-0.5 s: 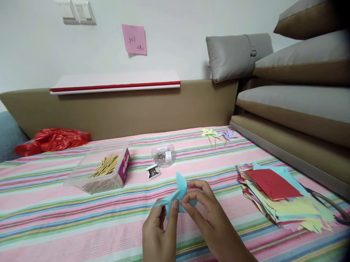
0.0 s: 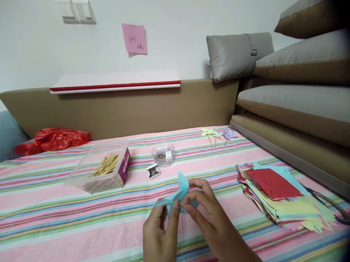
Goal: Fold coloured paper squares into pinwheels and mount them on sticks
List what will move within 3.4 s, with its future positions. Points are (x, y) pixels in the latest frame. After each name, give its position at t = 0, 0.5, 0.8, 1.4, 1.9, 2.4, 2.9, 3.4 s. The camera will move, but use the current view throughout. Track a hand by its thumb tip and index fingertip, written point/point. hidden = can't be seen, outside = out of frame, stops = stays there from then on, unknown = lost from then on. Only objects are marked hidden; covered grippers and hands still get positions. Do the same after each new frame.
light blue paper pinwheel: (178, 194) (179, 195) (180, 195) (181, 195) (182, 196) (186, 197) (186, 200) (186, 209)
left hand: (181, 201)/(176, 216) (183, 202)/(177, 220) (183, 203)/(177, 218) (184, 204)/(182, 214) (186, 205)/(184, 202) (185, 206)/(183, 206) (185, 207)/(181, 208) (184, 210)/(181, 214)
right hand: (187, 203)/(184, 209) (188, 202)/(186, 208) (188, 202)/(187, 209) (189, 201)/(190, 210) (190, 201)/(190, 209) (192, 201)/(199, 188) (188, 203)/(184, 205) (188, 210)/(188, 216)

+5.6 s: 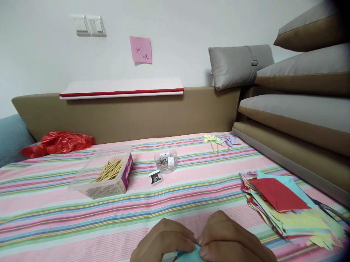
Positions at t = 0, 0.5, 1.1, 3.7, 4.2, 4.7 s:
light blue paper pinwheel: hidden hidden (189, 215) (212, 188) (225, 187) (219, 189)

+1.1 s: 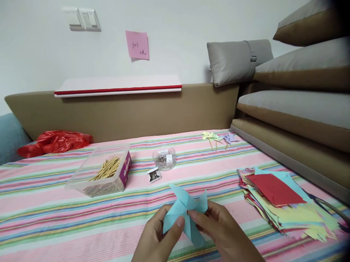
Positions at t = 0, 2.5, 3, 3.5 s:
light blue paper pinwheel: (186, 211) (210, 184) (222, 183) (216, 186)
left hand: (187, 213)/(190, 210) (152, 186)/(143, 189) unknown
right hand: (189, 209)/(187, 216) (215, 187)/(210, 188) (228, 184)/(215, 173) (222, 187)/(213, 177)

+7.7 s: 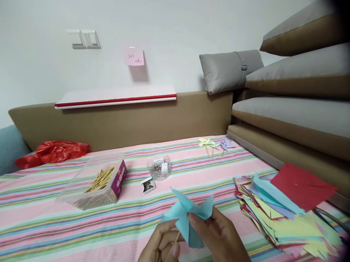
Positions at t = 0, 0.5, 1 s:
light blue paper pinwheel: (188, 214) (191, 207) (155, 188)
small metal pin: (188, 214) (191, 206) (155, 187)
right hand: (191, 213)/(186, 210) (192, 206)/(190, 201) (174, 223)/(177, 225)

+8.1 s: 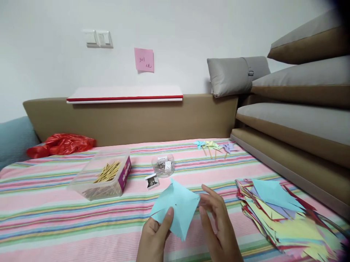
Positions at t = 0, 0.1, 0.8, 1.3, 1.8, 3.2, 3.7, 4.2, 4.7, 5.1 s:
light blue slit paper square: (176, 207) (173, 205) (174, 209) (169, 202) (168, 205) (182, 210) (186, 228) (184, 215) stops
left hand: (176, 209)/(180, 202) (174, 207)/(178, 202) (170, 207)/(166, 198) (167, 206)/(161, 190) (170, 207)/(169, 213) (182, 218)/(183, 223) (186, 225)/(179, 212) (183, 213)/(183, 224) (183, 213)/(180, 229) (182, 214)/(180, 230)
right hand: (205, 208)/(198, 196) (198, 204)/(188, 200) (194, 207)/(194, 211) (184, 226)/(176, 222) (180, 228)/(175, 229) (188, 216)/(194, 207) (183, 226)/(182, 227) (186, 214)/(181, 210) (184, 213)/(181, 215) (184, 214)/(181, 215)

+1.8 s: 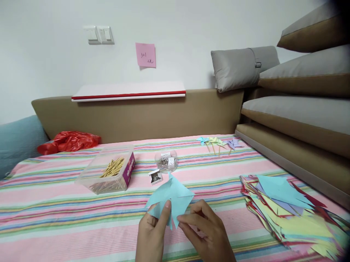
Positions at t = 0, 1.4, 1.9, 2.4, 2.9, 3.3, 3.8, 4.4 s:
light blue slit paper square: (171, 199) (184, 204) (189, 222) (186, 209) (186, 206) (185, 206) (174, 207) (180, 197)
left hand: (173, 201)/(172, 207) (184, 212)/(186, 216) (189, 219)/(182, 206) (186, 207)/(186, 217) (185, 207)/(183, 222) (185, 208)/(183, 223) (174, 201)/(174, 209) (182, 207)/(180, 209)
right hand: (183, 221)/(178, 222) (191, 210)/(197, 201) (186, 219)/(185, 220) (188, 208)/(184, 204) (187, 207)/(184, 209) (187, 207)/(184, 209) (194, 225)/(192, 206) (190, 216)/(183, 218)

